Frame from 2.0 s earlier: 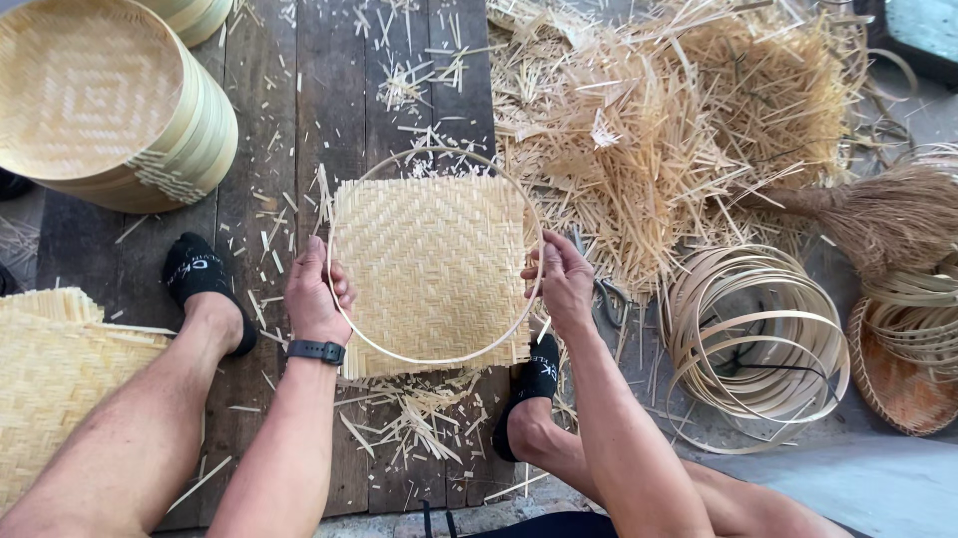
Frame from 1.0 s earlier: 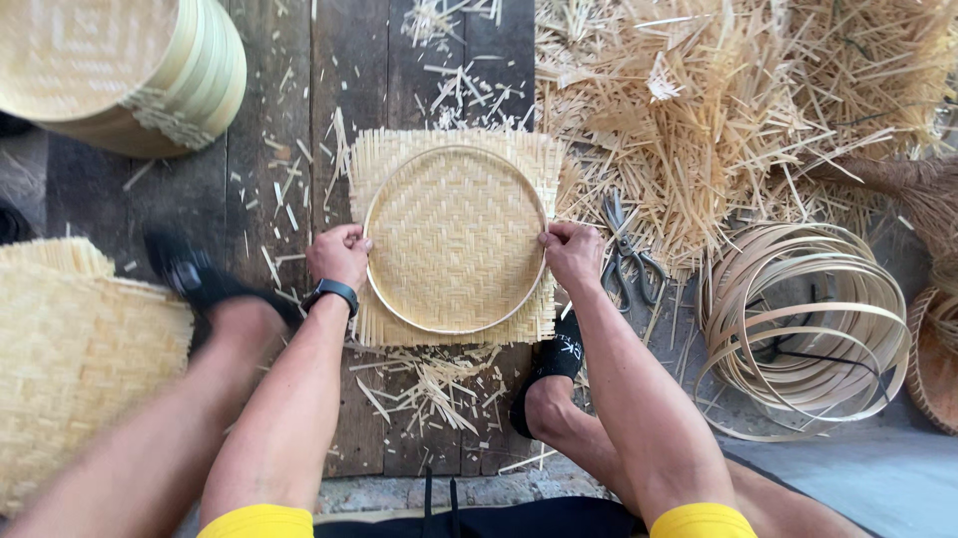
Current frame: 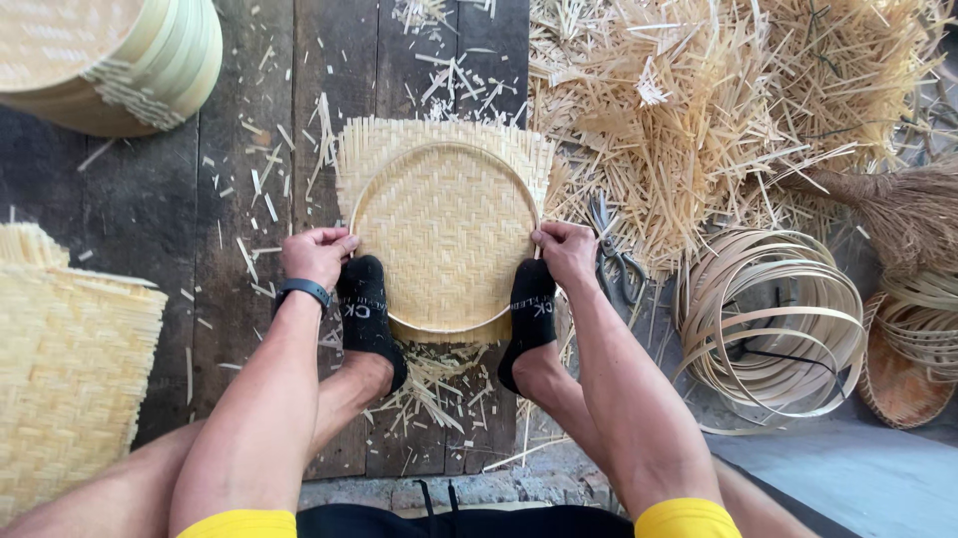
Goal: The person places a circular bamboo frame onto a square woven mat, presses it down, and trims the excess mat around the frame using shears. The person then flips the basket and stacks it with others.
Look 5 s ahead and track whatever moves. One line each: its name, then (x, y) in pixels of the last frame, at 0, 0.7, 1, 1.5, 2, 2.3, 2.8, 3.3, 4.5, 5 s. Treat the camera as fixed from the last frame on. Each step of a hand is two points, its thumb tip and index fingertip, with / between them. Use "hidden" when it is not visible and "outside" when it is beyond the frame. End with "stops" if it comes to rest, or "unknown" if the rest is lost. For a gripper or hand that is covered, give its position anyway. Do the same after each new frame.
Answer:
round bamboo hoop: (445, 236) (454, 246) (453, 241) (448, 244) (450, 243) (451, 255) (448, 259) (448, 263) (444, 265) (440, 247)
woven bamboo mat: (445, 235) (457, 235) (453, 228) (447, 232) (452, 232) (453, 245) (449, 253) (450, 258) (438, 263) (440, 242)
left hand: (363, 227)/(355, 221) (457, 143)/(452, 143) (453, 146)/(445, 141) (455, 136)/(456, 141) (461, 141)/(461, 138) (468, 144)/(456, 160) (470, 144)/(452, 166) (477, 149)/(438, 171) (358, 176)/(360, 229) (339, 184)/(316, 187)
right hand: (530, 228)/(538, 221) (447, 321)/(417, 269) (408, 338)/(415, 268) (465, 189)/(465, 161) (471, 144)/(470, 132) (474, 157)/(470, 160) (521, 182)/(511, 220) (517, 178)/(502, 213) (364, 163)/(412, 184) (631, 188)/(648, 169)

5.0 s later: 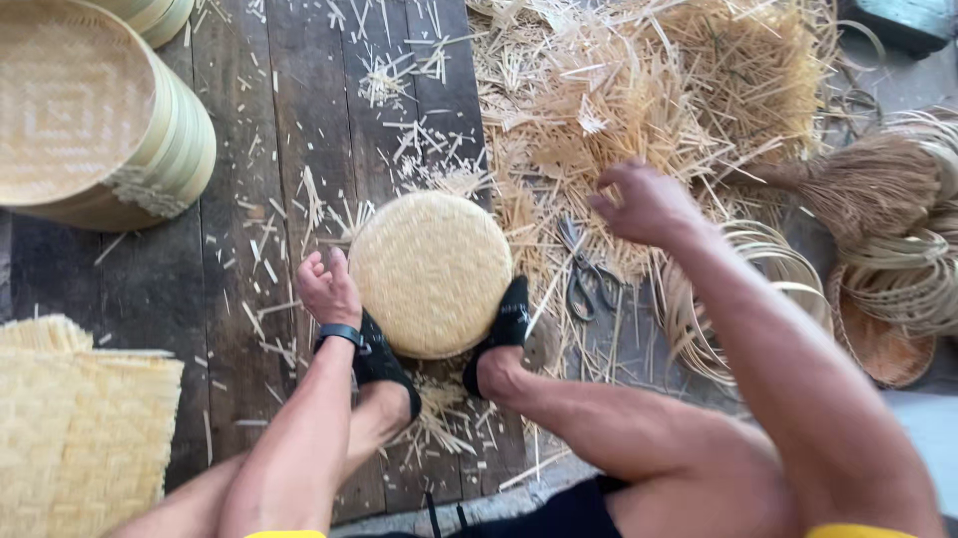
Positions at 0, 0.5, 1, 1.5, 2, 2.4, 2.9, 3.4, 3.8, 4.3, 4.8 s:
round bamboo hoop: (430, 278) (430, 278) (436, 243) (443, 296) (443, 302) (441, 311) (416, 297) (422, 287) (436, 291) stops
woven bamboo mat: (430, 273) (430, 273) (436, 247) (443, 296) (443, 302) (441, 311) (416, 297) (422, 287) (436, 291) stops
round wooden mold stool: hidden hidden hidden (442, 298) (442, 304) (439, 313) (414, 299) (420, 289) (435, 294) stops
metal shears: (582, 269) (582, 269) (582, 269) (582, 269) (582, 269) (579, 277) (595, 341) (598, 269) (534, 291) (520, 275) (523, 272)
left hand: (333, 238)/(313, 245) (329, 266)/(326, 279) (296, 243)/(321, 255) (387, 282)/(350, 277) (422, 331)/(403, 282) (413, 327)/(401, 285) (384, 295)/(394, 254) (468, 300)/(430, 252) (480, 327)/(463, 266) (473, 326)/(459, 262) (458, 345)/(473, 280)
right hand: (585, 200)/(598, 183) (529, 289)/(533, 282) (561, 227)/(537, 240) (507, 273)/(522, 251) (463, 304)/(464, 257) (581, 308)/(604, 283) (592, 358)/(594, 348) (583, 273)/(583, 280) (533, 314)/(560, 297) (529, 291)/(552, 283) (537, 279)/(546, 271)

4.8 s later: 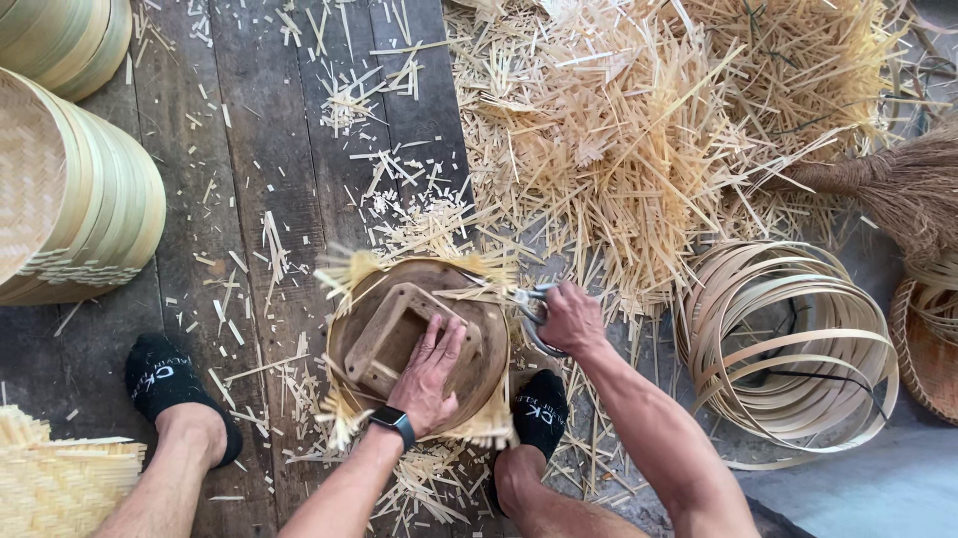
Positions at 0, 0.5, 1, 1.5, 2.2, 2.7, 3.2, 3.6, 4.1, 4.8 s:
round bamboo hoop: (418, 345) (416, 351) (416, 359) (419, 360) (420, 359) (423, 364) (418, 367) stops
woven bamboo mat: (418, 345) (416, 351) (416, 359) (419, 360) (420, 359) (423, 364) (418, 367) stops
round wooden mold stool: (418, 345) (417, 351) (418, 359) (419, 360) (420, 360) (424, 364) (419, 367) stops
metal shears: (522, 300) (529, 308) (527, 308) (531, 332) (529, 302) (522, 316) (515, 303) (497, 298) (494, 297) (523, 312)
left hand: (448, 392)/(460, 323) (412, 396)/(468, 350) (474, 379)/(432, 323) (473, 391)/(437, 329) (465, 414)/(445, 342) (442, 430)/(451, 356) (411, 404)/(458, 361) (482, 366)/(424, 318) (468, 389)/(432, 319) (437, 423)/(461, 353)
right hand: (539, 306)/(550, 296) (543, 318)/(554, 310) (543, 317)/(552, 315) (533, 353)/(556, 347) (532, 327)/(555, 293) (540, 335)/(555, 317) (545, 315)/(548, 303) (530, 315)/(538, 296) (523, 307)/(530, 285) (542, 328)/(554, 305)

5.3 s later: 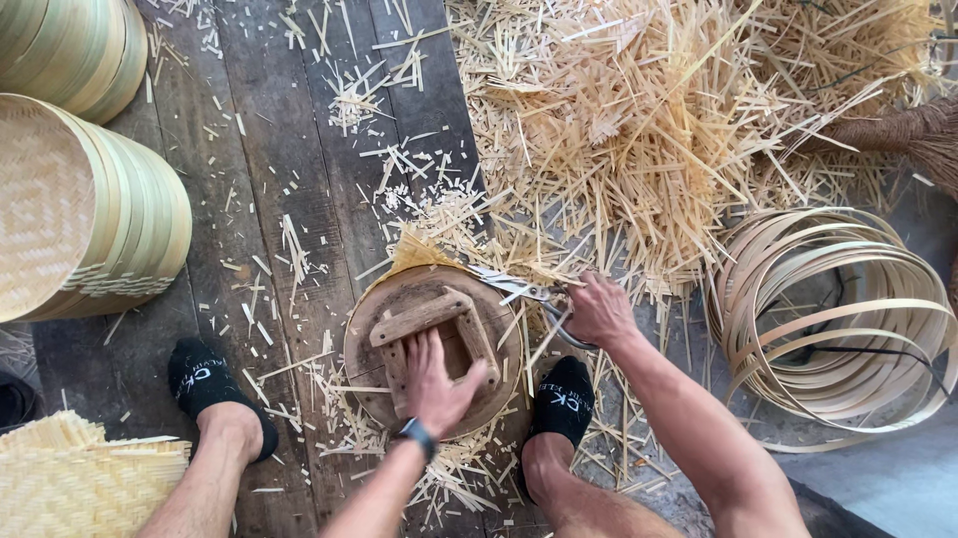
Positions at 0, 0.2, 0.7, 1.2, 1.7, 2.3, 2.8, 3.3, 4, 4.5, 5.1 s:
round bamboo hoop: (433, 351) (432, 351) (436, 351) (437, 352) (438, 357) (437, 365) (437, 371) (438, 366) (436, 361) (441, 328) (439, 327)
woven bamboo mat: (433, 351) (432, 351) (436, 351) (437, 352) (438, 357) (437, 365) (438, 371) (438, 366) (436, 361) (441, 328) (439, 327)
metal shears: (536, 294) (504, 280) (512, 281) (516, 283) (519, 284) (626, 299) (614, 289) stops
left hand: (483, 361)/(427, 325) (497, 354)/(448, 317) (490, 382)/(460, 325) (478, 405)/(468, 341) (454, 425)/(472, 355) (458, 277)/(454, 263) (482, 299)/(469, 290) (380, 312)/(372, 306) (356, 382)/(359, 386) (416, 403)/(403, 401) (447, 417)/(440, 415)
right hand: (557, 313)/(579, 293) (542, 305)/(545, 277) (537, 299)/(551, 271) (538, 298)/(552, 277) (546, 298)/(546, 272) (588, 338)/(609, 328) (510, 356)/(517, 357) (527, 369)/(530, 363) (516, 363)/(523, 349) (525, 346)/(529, 337) (522, 354)/(529, 353)

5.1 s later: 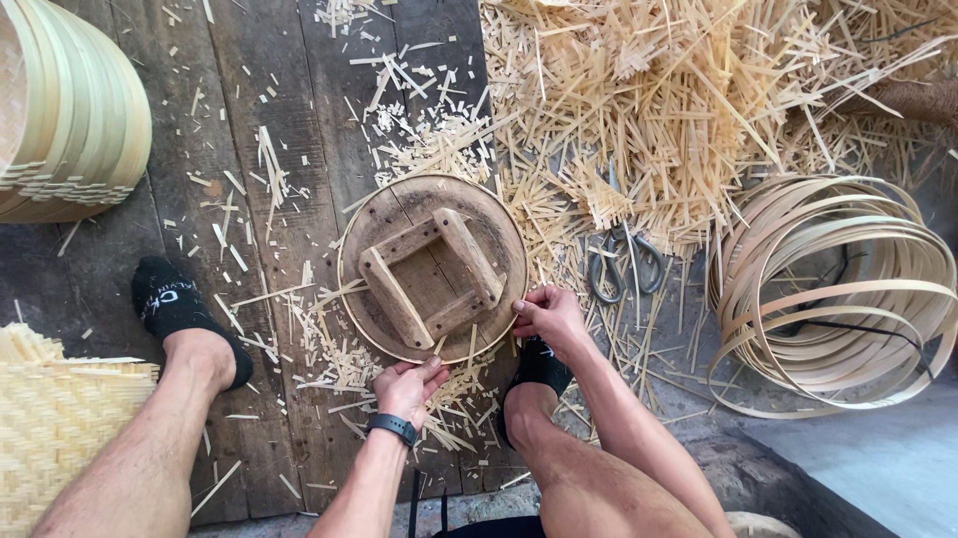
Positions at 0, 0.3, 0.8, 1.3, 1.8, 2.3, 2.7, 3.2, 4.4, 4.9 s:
round bamboo hoop: (433, 269) (426, 272) (466, 236) (330, 220) (339, 207) outside stops
woven bamboo mat: (433, 269) (426, 272) (461, 234) (329, 220) (338, 207) outside stops
round wooden mold stool: (433, 271) (430, 277) (483, 305) (520, 322) (525, 318) (503, 291) (448, 264) (401, 254) stops
woven bamboo mat: (57, 441) (57, 441) (57, 441) (57, 441) (57, 441) (57, 441) (57, 441) outside outside (417, 175)
left hand: (433, 359)/(426, 357) (369, 316)/(358, 318) (437, 321)/(413, 253) (207, 252)/(244, 243) (337, 290)/(359, 293) (317, 270)/(312, 231) (228, 353)/(221, 303) (217, 351)/(206, 312) (174, 353)/(167, 336) (367, 376)/(368, 354)
right hand: (516, 303)/(523, 303) (468, 289)/(483, 257) (524, 234)/(469, 238) (610, 301)/(562, 286) (613, 294)/(563, 274) (595, 265)/(552, 245) (565, 257)/(526, 258) (493, 310)/(495, 304) (532, 271)/(540, 270) (603, 237)/(555, 238)

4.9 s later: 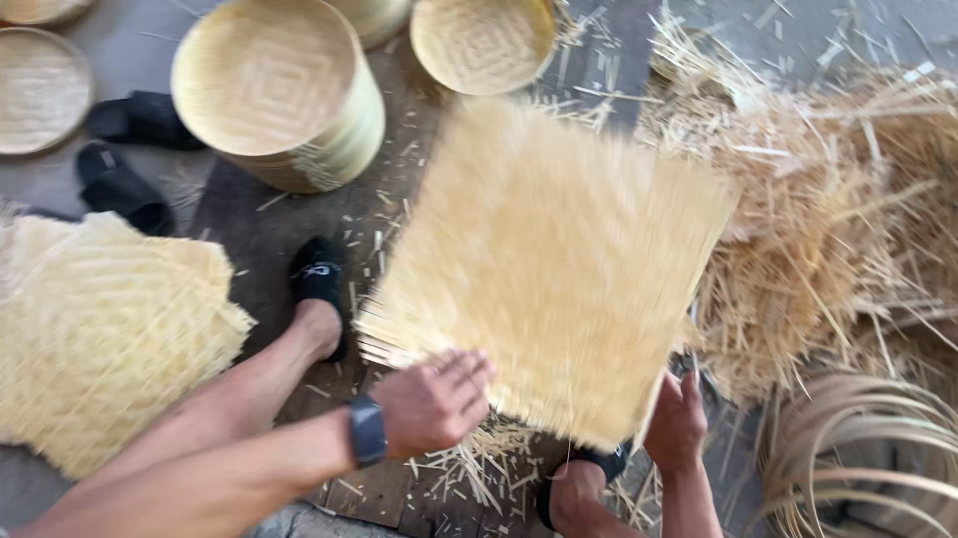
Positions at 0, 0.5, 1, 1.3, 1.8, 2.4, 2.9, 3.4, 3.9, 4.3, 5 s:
woven bamboo mat: (546, 269) (521, 330) (521, 330) (579, 363) (520, 336) (485, 338) (529, 355) stops
round bamboo hoop: hidden hidden hidden hidden hidden outside outside (698, 306) (561, 333) (629, 247) outside
left hand: (469, 406)/(476, 388) (455, 308)/(412, 286) (452, 318)/(423, 327) (557, 424)/(555, 410) (446, 328)/(426, 326) (429, 336)/(387, 305) (459, 301)/(419, 259) (497, 265)/(542, 270) (420, 224)/(432, 260) (480, 306)/(512, 304) (555, 326)/(550, 409)
right hand: (684, 373)/(637, 360) (597, 348)/(608, 358) (522, 372)/(533, 331) (527, 378)/(538, 337) (527, 383)/(536, 337) outside outside (932, 432)/(890, 416) (722, 338)/(704, 299) (781, 328)/(791, 295) (574, 381)/(611, 388)

